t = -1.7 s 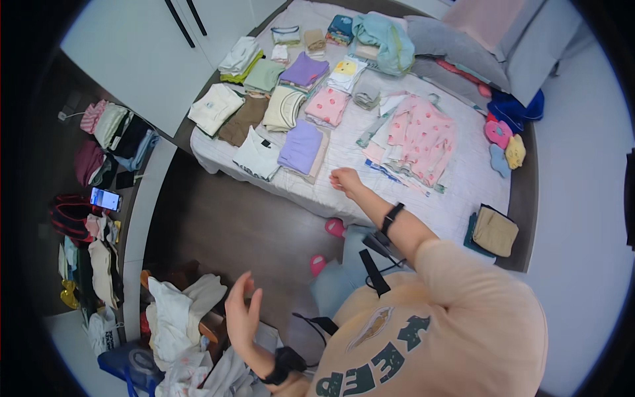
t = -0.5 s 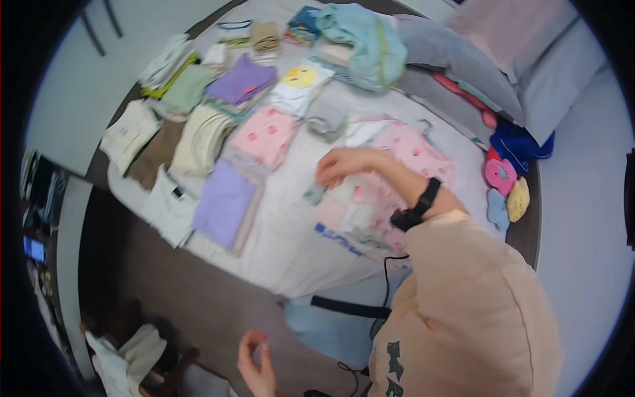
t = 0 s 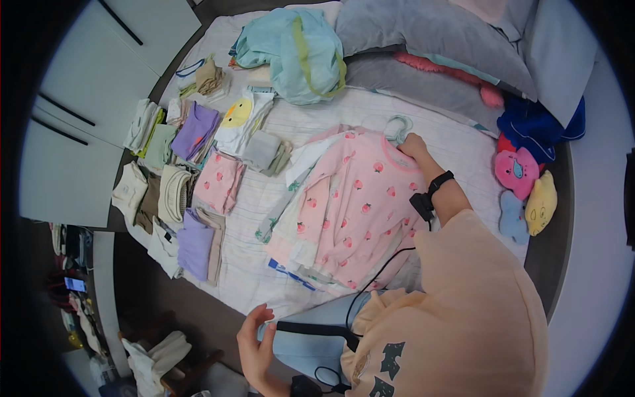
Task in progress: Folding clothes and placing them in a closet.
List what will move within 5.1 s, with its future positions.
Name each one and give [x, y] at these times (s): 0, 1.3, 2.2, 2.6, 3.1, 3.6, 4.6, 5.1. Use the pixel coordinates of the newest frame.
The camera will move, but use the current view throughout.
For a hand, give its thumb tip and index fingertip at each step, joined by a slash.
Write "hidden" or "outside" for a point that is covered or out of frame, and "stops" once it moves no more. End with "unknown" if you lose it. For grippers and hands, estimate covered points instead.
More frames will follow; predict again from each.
stack of shirts with pink strawberry top: [352, 203] [214, 365] [326, 233] [321, 222] [329, 225] [327, 229] [326, 230] [332, 232]
bunch of pale green hangers: [398, 131] hidden [374, 159] [373, 158] [368, 171] [370, 179] [366, 183] [374, 181]
left hand: [273, 325]/[265, 308] [215, 345]/[202, 337] [260, 254]/[251, 242] [355, 185]/[349, 165] [331, 179]/[334, 175] [317, 182]/[324, 177] [325, 183]/[324, 178] [336, 197]/[335, 196]
right hand: [400, 148]/[408, 146] outside [373, 172]/[379, 168] [368, 173]/[376, 172] [381, 182]/[375, 183] [391, 197]/[383, 201] [374, 186]/[372, 190] [384, 172]/[382, 176]

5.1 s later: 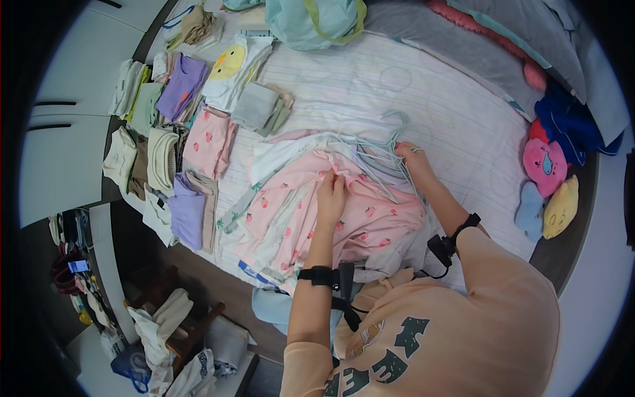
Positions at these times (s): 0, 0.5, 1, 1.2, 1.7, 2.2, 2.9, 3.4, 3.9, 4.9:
stack of shirts with pink strawberry top: [332, 213] [332, 210] [332, 209] [333, 207] [335, 208] [314, 210] [306, 204] [321, 210] [342, 212] [344, 209]
bunch of pale green hangers: [385, 159] [389, 155] [384, 148] [386, 149] [389, 162] [394, 144] [394, 148] [394, 160] [408, 168] [397, 169]
left hand: [340, 177]/[339, 174] [358, 176]/[342, 152] [351, 148]/[343, 134] [359, 158]/[356, 152] [333, 159]/[330, 154] [359, 148]/[352, 131] [355, 133]/[356, 135] [347, 143]/[348, 145] [367, 151]/[356, 151] [357, 145]/[356, 143]
right hand: [398, 152]/[395, 154] [401, 150]/[395, 148] [391, 158]/[396, 151] [385, 166]/[387, 160] [404, 178]/[402, 182] [421, 151]/[411, 150] [406, 152]/[406, 150] [412, 175]/[412, 180] [441, 157]/[428, 169] [412, 165]/[414, 165]

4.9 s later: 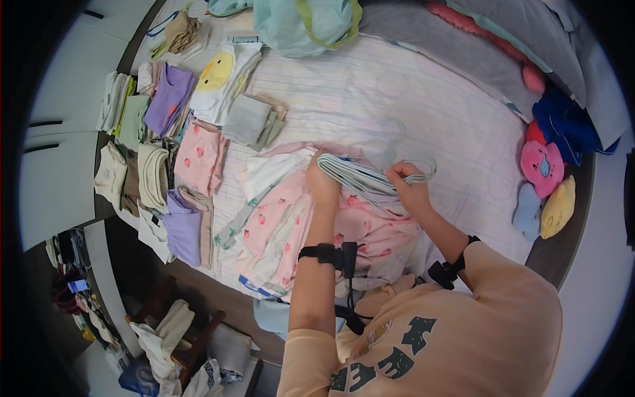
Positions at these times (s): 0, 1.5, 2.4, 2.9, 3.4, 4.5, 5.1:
bunch of pale green hangers: [372, 179] [381, 183] [377, 170] [390, 164] [384, 167] [389, 168] [395, 191]
left hand: [331, 158]/[331, 156] [315, 161]/[316, 158] [338, 164]/[334, 163] [349, 166]/[342, 161] [337, 164]/[331, 155] [364, 165]/[353, 157] [323, 156]/[321, 155]
right hand: [386, 174]/[389, 174] [399, 184]/[398, 189] [387, 160]/[386, 166] [411, 155]/[402, 157] [404, 157]/[398, 158] [413, 151]/[407, 161] [410, 197]/[411, 197]

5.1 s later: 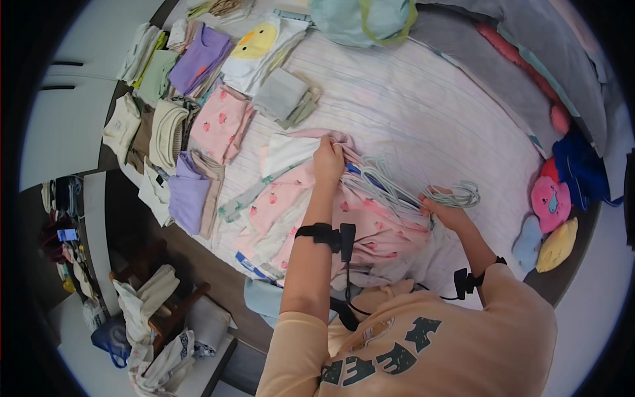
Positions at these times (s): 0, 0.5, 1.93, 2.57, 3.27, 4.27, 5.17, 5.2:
stack of shirts with pink strawberry top: [327, 210] [343, 217] [303, 241] [301, 230] [538, 267] [343, 238] [354, 247] [354, 247]
bunch of pale green hangers: [402, 192] [501, 124] [504, 207] stops
pink tie-dye GARDEN T-shirt: hidden hidden hidden hidden hidden [342, 220] [359, 233] [357, 237]
left hand: [338, 143]/[336, 143] [348, 169]/[340, 155] [362, 254]/[342, 233] [386, 261]/[376, 242] [472, 394]/[481, 376] [328, 270]/[316, 252] [306, 297]/[306, 288] [305, 298]/[306, 289]
right hand: [417, 200]/[418, 201] [502, 120]/[494, 117] [371, 239]/[357, 202] [364, 209]/[325, 168] unknown

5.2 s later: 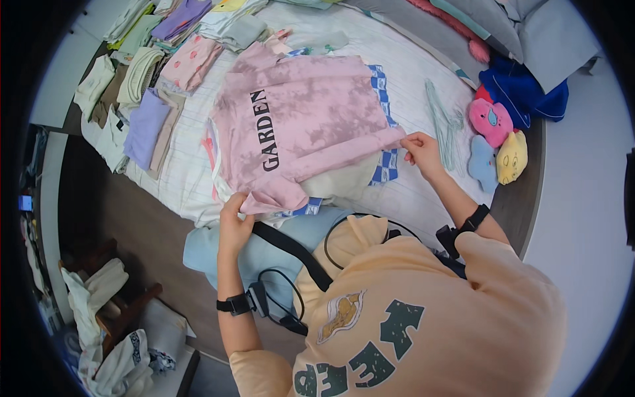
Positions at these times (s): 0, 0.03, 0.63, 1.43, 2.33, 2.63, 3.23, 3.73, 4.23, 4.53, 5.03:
pink tie-dye GARDEN T-shirt: [303, 124] [301, 125] [305, 138] [305, 138] [300, 124] [305, 119] [290, 45] [307, 121] [300, 129] [296, 127] [294, 121]
left hand: [252, 212]/[252, 197] [251, 213]/[251, 197] [264, 235]/[268, 221] [251, 229]/[253, 216] [226, 162]/[232, 162] [240, 171]/[238, 173] [165, 81]/[174, 82] [233, 172]/[234, 178] [237, 179]/[234, 182] [239, 181]/[234, 182] [239, 184]/[230, 180]
right hand: [405, 141]/[403, 143] [408, 140]/[405, 140] [398, 196]/[394, 188] [407, 188]/[401, 179] [393, 128]/[386, 125] [390, 146]/[385, 143] [441, 46]/[429, 42] [398, 147]/[392, 145] [320, 98]/[320, 91] [256, 109]/[253, 101] [319, 161]/[312, 159]

